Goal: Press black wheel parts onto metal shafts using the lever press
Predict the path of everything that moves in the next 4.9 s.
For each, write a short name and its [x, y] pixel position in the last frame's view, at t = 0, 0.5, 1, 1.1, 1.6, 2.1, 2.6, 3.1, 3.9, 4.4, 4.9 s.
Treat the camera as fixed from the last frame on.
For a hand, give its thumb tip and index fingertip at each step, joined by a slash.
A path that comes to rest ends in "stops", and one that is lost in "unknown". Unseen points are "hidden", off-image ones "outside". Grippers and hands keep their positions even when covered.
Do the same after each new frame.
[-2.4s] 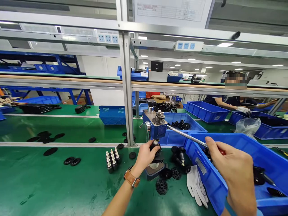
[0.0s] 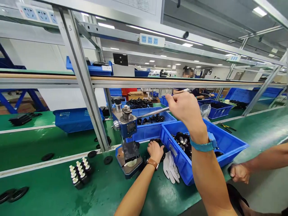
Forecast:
steel press lever with red knob: [160, 111] [160, 114] [159, 114] [160, 115] [162, 132] [159, 131] [160, 114] [159, 118] [159, 121] stops
black wheel and shaft assembly: [158, 143] [156, 141] [130, 149] [130, 147] [130, 145] [128, 145] [180, 141] hidden hidden hidden hidden
black wheel and shaft assembly: [145, 165] [145, 165] [145, 165] [145, 165] [145, 165] [145, 165] [145, 165] hidden hidden hidden [122, 156]
left hand: [161, 146]/[156, 144] [157, 146]/[155, 143] [133, 146]/[129, 149] [132, 145]/[129, 147] [131, 144]/[129, 146] [132, 142]/[128, 145] [181, 140]/[178, 140] [148, 170]/[150, 164] [149, 159]/[149, 158] [150, 169]/[154, 165] [126, 152]/[124, 147]
right hand: [167, 96]/[172, 110] [168, 102]/[175, 115] [169, 101]/[176, 115] [169, 102]/[178, 116] [173, 130]/[178, 145] [175, 129]/[179, 145] [170, 99]/[176, 113] [171, 106]/[178, 120] [171, 110]/[182, 124] [172, 110]/[180, 124] [172, 111]/[178, 125]

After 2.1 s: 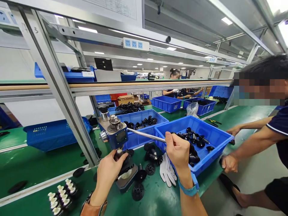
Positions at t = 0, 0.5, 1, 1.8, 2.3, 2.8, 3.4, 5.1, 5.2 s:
steel press lever with red knob: [152, 137] [151, 120] [151, 124] [151, 127] [151, 126] [152, 126] [155, 136] [150, 124] [151, 125]
black wheel and shaft assembly: [121, 157] [174, 143] hidden hidden hidden hidden hidden hidden hidden
black wheel and shaft assembly: [141, 174] [141, 174] hidden hidden hidden [113, 171] [120, 157] hidden hidden
left hand: [124, 153]/[120, 157] [175, 143]/[172, 143] [145, 180]/[146, 173] [145, 167]/[146, 166] [147, 179]/[151, 173] [118, 166]/[115, 161] [123, 155]/[120, 150] unknown
right hand: [168, 133]/[173, 149] [160, 103]/[167, 118] [161, 110]/[169, 124] [162, 114]/[174, 128] [162, 115]/[173, 128] [163, 116]/[170, 128] [165, 132]/[176, 146] [161, 109]/[172, 123] [161, 112]/[173, 125]

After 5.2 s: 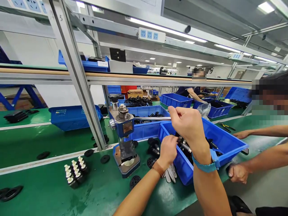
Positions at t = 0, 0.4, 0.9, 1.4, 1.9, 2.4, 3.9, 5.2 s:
steel press lever with red knob: [158, 118] [158, 120] [157, 120] [157, 121] [158, 122] [159, 126] [157, 116] [157, 120]
black wheel and shaft assembly: hidden hidden hidden [162, 149] [155, 148] [128, 144] hidden hidden
left hand: [175, 140]/[177, 137] [155, 153]/[156, 147] [161, 150]/[161, 149] [160, 153]/[160, 150] [157, 151]/[156, 148] [132, 140]/[132, 141] unknown
right hand: [170, 106]/[180, 121] [170, 108]/[180, 124] [170, 110]/[181, 124] [170, 111]/[181, 126] [170, 113]/[182, 128] [171, 121]/[181, 137] [170, 104]/[178, 120] [170, 110]/[179, 125]

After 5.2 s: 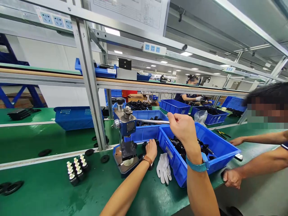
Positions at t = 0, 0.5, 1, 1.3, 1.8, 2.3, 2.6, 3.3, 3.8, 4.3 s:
steel press lever with red knob: [158, 122] [158, 123] [158, 132] [159, 133] [157, 132] [158, 118] [157, 121] [158, 123] [158, 124] [158, 132]
black wheel and shaft assembly: [147, 145] [127, 145] [128, 144] [128, 144] [127, 143] [174, 139] hidden hidden hidden hidden
black wheel and shaft assembly: hidden [159, 155] [159, 155] [159, 155] [159, 155] [159, 155] [159, 155] [161, 153] [128, 147] [126, 142]
left hand: [155, 147]/[155, 143] [131, 145]/[126, 149] [131, 143]/[127, 147] [131, 143]/[128, 146] [130, 142]/[126, 145] [174, 140]/[174, 137] [156, 149]/[155, 142] [158, 155]/[160, 154] [133, 145]/[129, 145] [131, 140]/[124, 145]
right hand: [169, 113]/[176, 126] [170, 115]/[177, 129] [170, 132]/[175, 146] [172, 132]/[175, 147] [171, 131]/[175, 145] [169, 109]/[177, 121] [169, 113]/[179, 127] [169, 116]/[178, 129] [170, 117]/[178, 131] [170, 132]/[174, 146]

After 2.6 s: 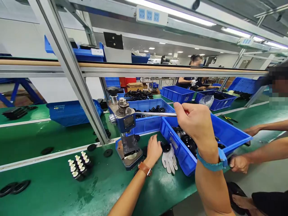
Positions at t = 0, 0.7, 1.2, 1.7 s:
steel press lever with red knob: [160, 114] [160, 116] [161, 117] [162, 126]
black wheel and shaft assembly: [166, 147] [165, 144] [127, 145] [125, 139]
left hand: [159, 141]/[158, 134] [161, 146]/[163, 144] [133, 141]/[130, 141] [132, 135]/[124, 142]
right hand: [175, 103]/[188, 119] [175, 107]/[187, 122] [176, 108]/[187, 124] [175, 125]/[181, 142]

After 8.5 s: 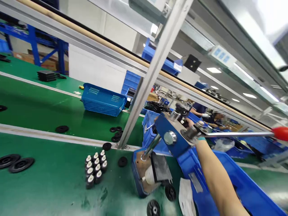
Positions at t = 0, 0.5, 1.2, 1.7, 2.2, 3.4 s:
steel press lever with red knob: [241, 134] [241, 134] [241, 134] [241, 134] [241, 134] [224, 171]
bunch of black wheel and shaft assemblies: hidden [197, 141] [181, 164] [172, 163] [175, 174] [204, 181]
black wheel and shaft assembly: hidden hidden hidden hidden [179, 189] [165, 161]

